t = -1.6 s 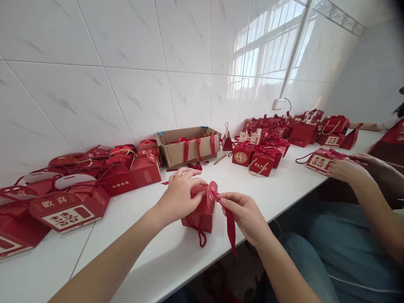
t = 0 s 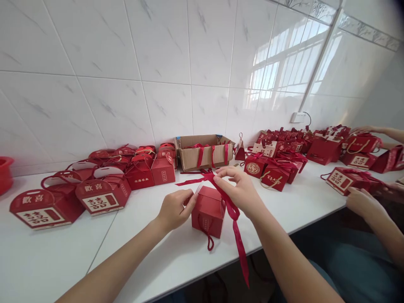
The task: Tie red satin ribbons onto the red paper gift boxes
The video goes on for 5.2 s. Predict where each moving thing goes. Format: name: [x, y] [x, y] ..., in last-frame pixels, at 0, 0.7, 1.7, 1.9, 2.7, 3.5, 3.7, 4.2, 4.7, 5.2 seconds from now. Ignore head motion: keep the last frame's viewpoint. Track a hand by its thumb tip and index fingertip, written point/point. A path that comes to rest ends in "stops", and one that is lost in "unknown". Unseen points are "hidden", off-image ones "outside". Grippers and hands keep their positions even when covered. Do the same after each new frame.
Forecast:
red paper gift box with cord handle: [208, 212] [212, 221] [216, 221] stops
red satin ribbon: [230, 206] [231, 220] [214, 196] [215, 197] [216, 198] [218, 199] [219, 201] [222, 204] [222, 205] [227, 207]
left hand: [196, 196]/[188, 207] [193, 202]/[189, 218] [182, 199]/[172, 213] [194, 201]/[194, 217] [196, 205]/[198, 191] [162, 170]/[158, 170] [169, 159]/[168, 158] [199, 137]/[200, 141] [206, 138]/[202, 139] [218, 139]/[215, 142]
right hand: [215, 177]/[215, 182] [204, 193]/[205, 199] [235, 233]/[229, 229] [235, 229]/[238, 216] [251, 207]/[252, 199] [262, 177]/[255, 181] [257, 162]/[250, 167] [245, 138]/[234, 149] [242, 134]/[232, 132] [235, 133]/[229, 139]

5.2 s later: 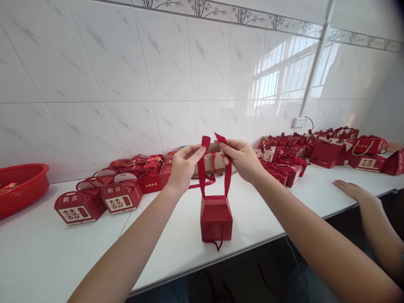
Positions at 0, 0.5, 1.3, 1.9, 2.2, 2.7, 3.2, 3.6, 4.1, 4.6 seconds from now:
red satin ribbon: [215, 199] [215, 198] [214, 196] [212, 184] [211, 184] [216, 184] [212, 201] [212, 200] [214, 202] [213, 204]
left hand: [207, 147]/[207, 150] [207, 147]/[205, 150] [217, 150]/[213, 158] [209, 158]/[216, 166] [208, 164]/[212, 169] [212, 166]/[218, 167] [154, 225]/[154, 217] [198, 198]/[193, 193] [209, 203]/[197, 204] [205, 206]/[190, 212]
right hand: [219, 143]/[217, 146] [223, 138]/[216, 138] [218, 151]/[213, 148] [217, 158]/[206, 160] [224, 168]/[207, 167] [227, 165]/[213, 159] [269, 197]/[265, 201] [229, 192]/[228, 193] [219, 199]/[227, 203] [232, 202]/[244, 203]

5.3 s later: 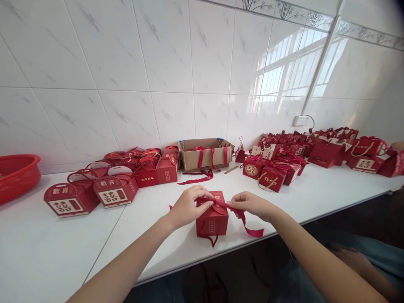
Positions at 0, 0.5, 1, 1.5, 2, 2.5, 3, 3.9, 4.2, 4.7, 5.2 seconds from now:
red satin ribbon: [216, 202] [221, 191] [218, 193] [214, 195] [212, 198] [212, 195] [210, 187] [212, 198] [212, 197] [208, 199] [209, 196]
left hand: [213, 201]/[216, 201] [219, 194]/[215, 191] [214, 190]/[215, 188] [205, 199]/[195, 206] [192, 199]/[191, 197] [202, 189]/[204, 191] [215, 184]/[218, 173] [211, 193]/[207, 193] [213, 195]/[209, 197] [205, 197]/[207, 198] [205, 196]/[209, 196]
right hand: [226, 203]/[235, 214] [230, 190]/[222, 187] [215, 193]/[214, 195] [214, 193]/[213, 196] [215, 192]/[213, 197] [214, 193]/[212, 195] [210, 197]/[211, 205] [212, 190]/[214, 205] [211, 192]/[213, 202] [209, 197]/[208, 197] [212, 196]/[210, 201]

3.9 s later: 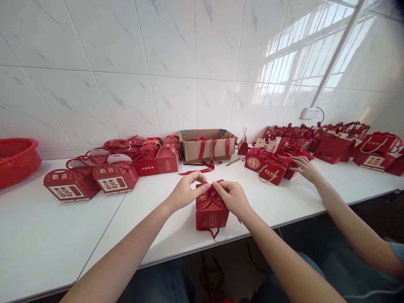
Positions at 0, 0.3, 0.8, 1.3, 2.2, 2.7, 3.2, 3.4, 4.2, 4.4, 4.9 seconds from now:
red satin ribbon: [212, 190] [213, 189] [209, 191] [210, 188] [212, 198] [212, 198] [210, 202] [213, 203] [216, 198] stops
left hand: [211, 185]/[208, 185] [213, 187]/[209, 189] [206, 189]/[207, 190] [205, 187]/[209, 188] [209, 192]/[208, 194] [207, 194]/[209, 195] [201, 190]/[204, 192] [202, 189]/[204, 191] [217, 190]/[199, 191] stops
right hand: [213, 182]/[214, 197] [212, 184]/[213, 194] [209, 189]/[208, 189] [213, 188]/[210, 193] [218, 201]/[212, 194] [215, 190]/[211, 188] [225, 200]/[204, 199] [226, 201]/[205, 201] [226, 191]/[225, 185] [227, 190]/[229, 186] [221, 194]/[220, 197]

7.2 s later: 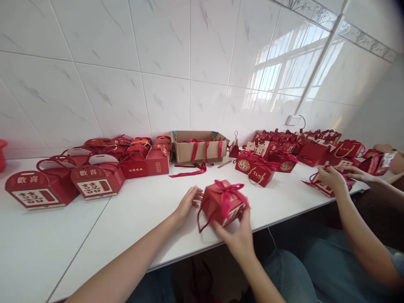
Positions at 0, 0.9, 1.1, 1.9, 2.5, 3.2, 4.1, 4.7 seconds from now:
red paper gift box with cord handle: [223, 205] [271, 159] stops
red satin ribbon: [228, 192] [273, 149] stops
right hand: [217, 219]/[243, 195] [261, 184]/[281, 179] [265, 184]/[284, 180] [263, 193]/[272, 189] [263, 193]/[270, 190] [262, 193]/[270, 190] [263, 193]/[268, 192] [259, 189]/[266, 193]

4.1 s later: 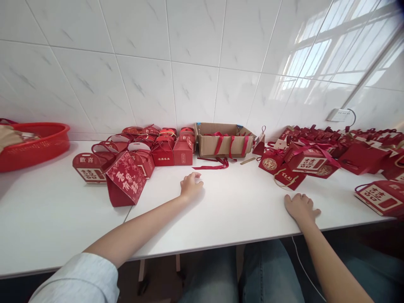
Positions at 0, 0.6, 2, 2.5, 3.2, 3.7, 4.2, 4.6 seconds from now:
left hand: [199, 181]/[201, 176] [199, 186]/[201, 180] [204, 196]/[209, 191] [205, 195]/[208, 194] [204, 197]/[209, 192] [204, 196]/[209, 192] [207, 197]/[210, 192] [206, 149]/[202, 138]
right hand: [290, 194]/[295, 194] [286, 190]/[292, 194] [272, 200]/[272, 202] [219, 143]/[217, 130] [221, 140]/[220, 137] [219, 145]/[212, 149] [216, 151]/[212, 143] [211, 157]/[210, 150]

